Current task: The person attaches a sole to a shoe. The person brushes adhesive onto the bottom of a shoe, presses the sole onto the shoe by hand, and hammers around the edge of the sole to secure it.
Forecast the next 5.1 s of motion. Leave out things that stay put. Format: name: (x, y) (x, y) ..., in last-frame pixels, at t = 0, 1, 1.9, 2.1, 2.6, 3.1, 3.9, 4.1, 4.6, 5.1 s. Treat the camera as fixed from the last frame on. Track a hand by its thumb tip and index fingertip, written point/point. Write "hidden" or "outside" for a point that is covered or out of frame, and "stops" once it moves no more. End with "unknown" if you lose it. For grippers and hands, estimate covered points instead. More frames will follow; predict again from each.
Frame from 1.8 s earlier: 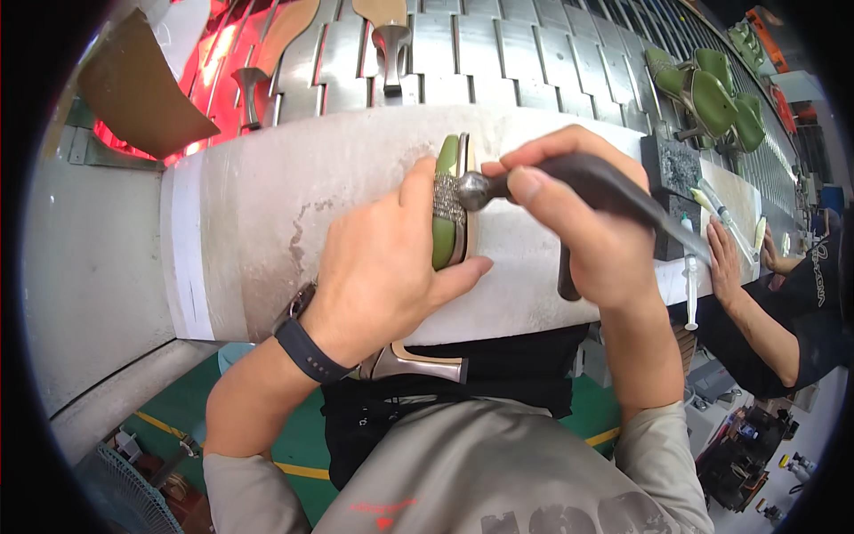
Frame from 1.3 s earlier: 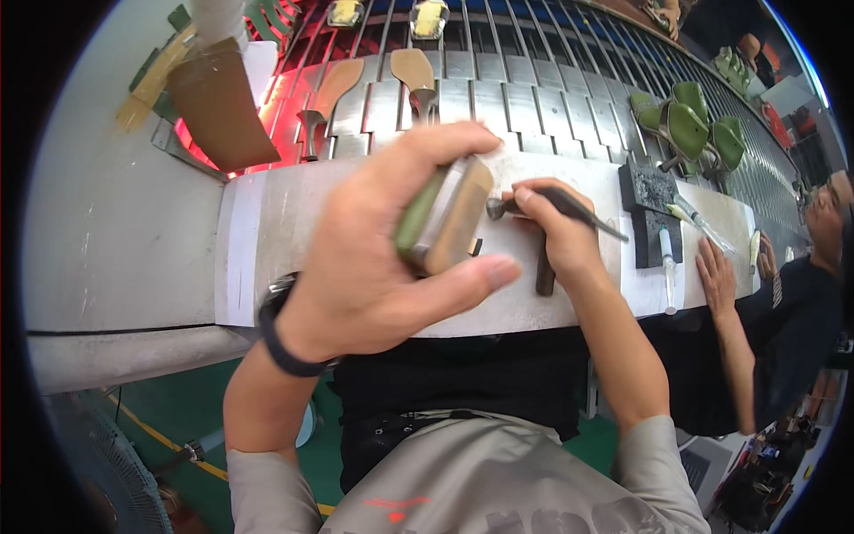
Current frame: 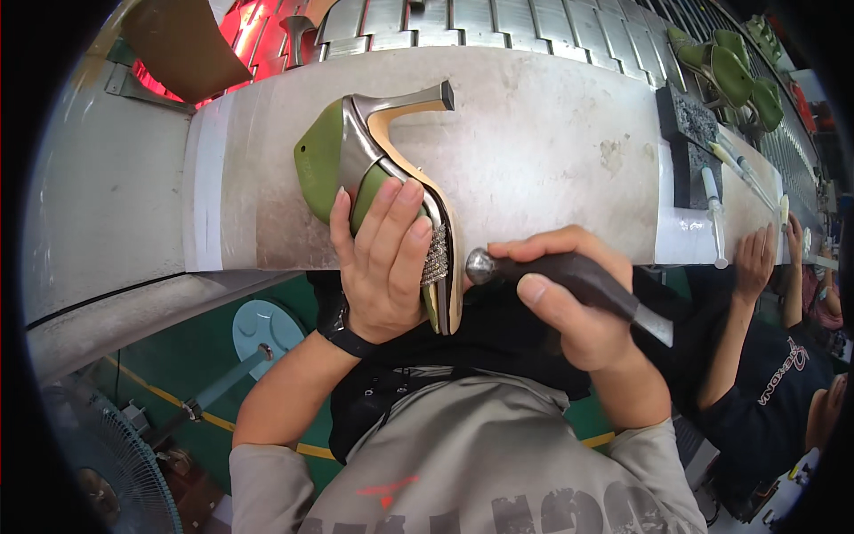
green high-heeled shoe on last with glitter strap: (380, 187) (379, 190) (369, 186) (375, 181) (374, 180) (380, 179) (377, 211) (382, 211) (380, 218) (388, 222)
cobbler's hammer: (567, 278) (569, 360) (627, 230) (569, 311) (570, 221) (581, 263) (490, 147) (560, 129) (538, 172) (523, 145)
left hand: (473, 268)/(428, 214) (461, 268)/(429, 224) (477, 269)/(425, 215) (455, 265)/(428, 225) (470, 262)/(435, 222) (450, 260)/(428, 229) (438, 299)/(434, 254) (355, 221)/(355, 150) (363, 151)/(385, 119) (372, 144)/(388, 119)
right hand: (529, 281)/(516, 248) (489, 339)/(489, 303) (621, 222)/(592, 173) (510, 309)/(514, 249) (534, 195)/(527, 175) (507, 240)/(500, 204) (424, 93)/(412, 95) (532, 38)/(490, 70) (502, 74)/(478, 98) (466, 58)/(456, 89)

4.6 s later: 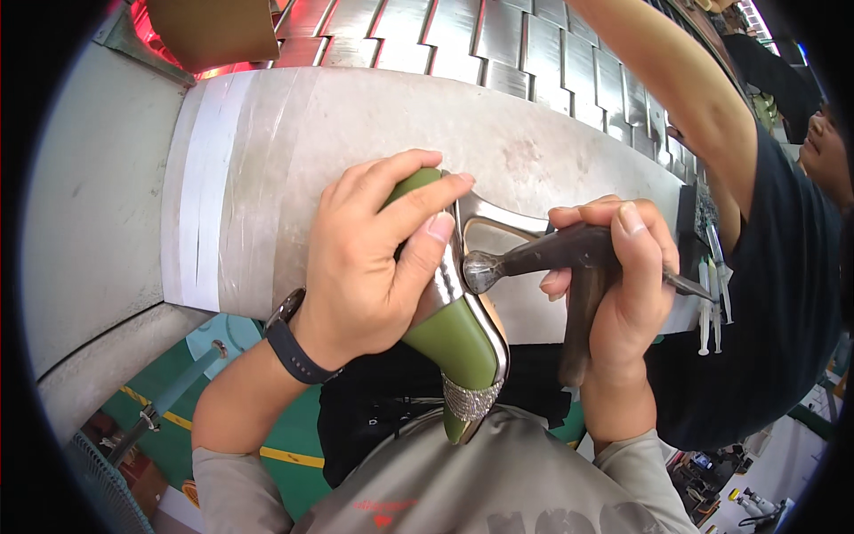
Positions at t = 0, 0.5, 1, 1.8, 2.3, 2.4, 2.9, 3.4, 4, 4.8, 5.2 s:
green high-heeled shoe on last with glitter strap: (440, 300) (447, 308) (451, 316) (486, 317) (500, 321) (497, 323) (496, 327) (672, 250) (624, 43) stops
cobbler's hammer: (584, 260) (580, 234) (574, 212) (582, 234) (591, 392) (606, 370) (631, 232) stops
tan sole with silver heel: hidden hidden hidden hidden hidden hidden outside outside outside outside (549, 57)
left hand: (430, 216)/(455, 176) (444, 212)/(457, 176) (447, 208)/(461, 173) (463, 210)/(477, 174) (464, 235)/(469, 176) (465, 226)/(472, 168) (384, 366)/(369, 309) (536, 156)/(506, 88) (578, 28)/outside (325, 12)/outside (554, 70)/(592, 27)
right hand: (626, 201)/(588, 208) (602, 170)/(569, 189) (584, 153)/(554, 181) (626, 191)/(579, 199) (635, 391)/(613, 381) (639, 368)/(619, 360) (461, 369)/(492, 270) (590, 247)/(615, 220) (570, 257)/(585, 244) (563, 245)/(577, 227) (552, 53)/(495, 75)

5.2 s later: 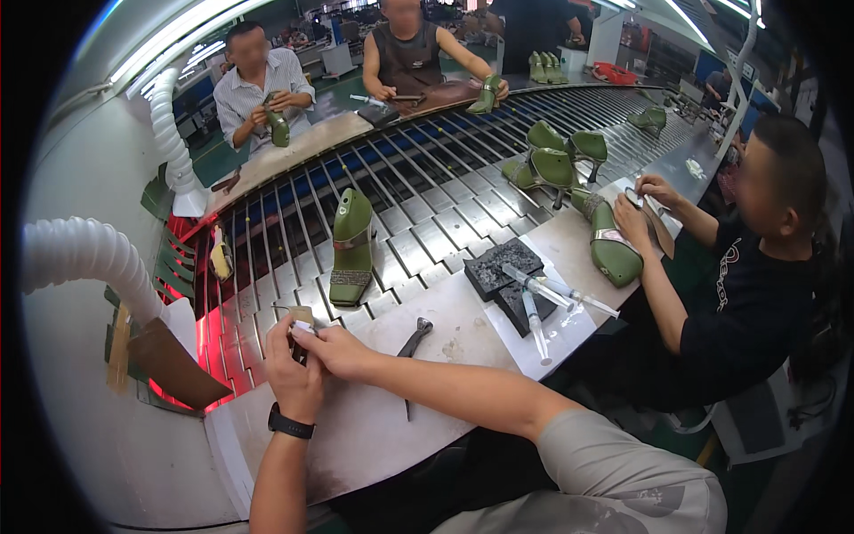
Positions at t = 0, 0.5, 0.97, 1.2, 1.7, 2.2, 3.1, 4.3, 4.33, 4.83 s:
tan sole with silver heel: (302, 331) (312, 328) (318, 333) (315, 333) (324, 320) (360, 352) (340, 401) (339, 395) (339, 395) (444, 473)
green shoe upper on last with glitter strap: (222, 256) (222, 256) (217, 251) (214, 265) (242, 412) (292, 446) (263, 438) (275, 414) (274, 413) (261, 432)
left hand: (304, 337)/(288, 312) (262, 292)/(243, 280) (234, 261)/(200, 265) (225, 279)/(195, 274) (268, 454)/(212, 432) (281, 499)/(266, 487) (196, 402)/(217, 375) (206, 372)/(222, 364) (204, 371)/(221, 362) (192, 392)/(213, 363)
right hand: (299, 330)/(300, 354) (338, 326)/(326, 337) (328, 350)/(332, 347) (320, 354)/(327, 352) (315, 331)/(323, 330) (359, 403)/(359, 374) (348, 414)/(362, 429) (356, 421)/(365, 424) (360, 421)/(366, 420) (471, 479)/(456, 465)

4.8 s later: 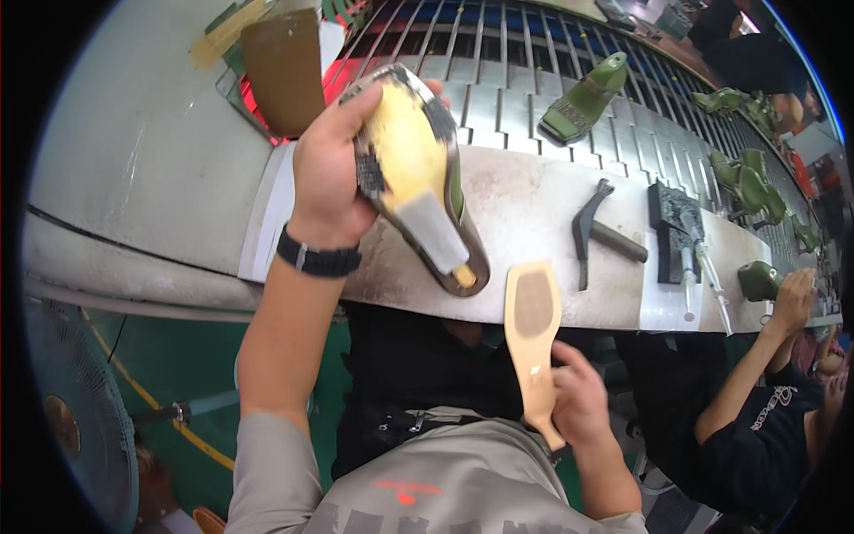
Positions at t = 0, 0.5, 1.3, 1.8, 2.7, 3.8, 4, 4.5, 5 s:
tan sole with silver heel: (534, 347) (523, 352) (484, 325) (497, 321) (559, 250) (349, 344) (344, 329) (472, 211) (461, 215)
green shoe upper on last with glitter strap: (418, 180) (476, 246) (464, 244) (463, 258) (489, 245) (374, 276) (383, 267) (421, 244) (415, 247)
left hand: (367, 83)/(415, 74) (476, 213)/(501, 142) (473, 361)/(519, 197) (484, 302)/(535, 206) (519, 167)/(552, 103) (337, 259)/(295, 227) (367, 265)/(320, 219) (444, 52)/(476, 55) (439, 52)/(472, 56)
right hand: (564, 371)/(551, 347) (513, 372)/(466, 349) (477, 362)/(455, 364) (485, 366)/(473, 383) (575, 247)/(527, 248) (395, 384)/(412, 375) (392, 380)/(415, 373) (486, 252)/(459, 271) (490, 236)/(452, 258)

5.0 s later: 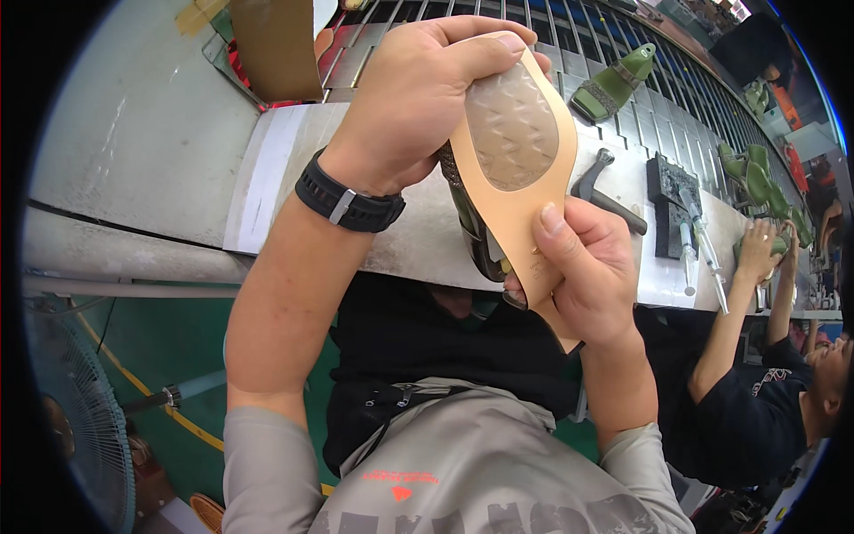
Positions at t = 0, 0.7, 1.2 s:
tan sole with silver heel: (520, 180) (567, 234) (505, 249)
green shoe upper on last with glitter strap: (470, 207) (546, 195) (475, 257)
left hand: (513, 31)/(534, 37) (464, 81)/(517, 114) (492, 111)/(521, 156)
right hand: (548, 202)/(506, 219) (659, 188)/(642, 156) (532, 260)/(560, 201)

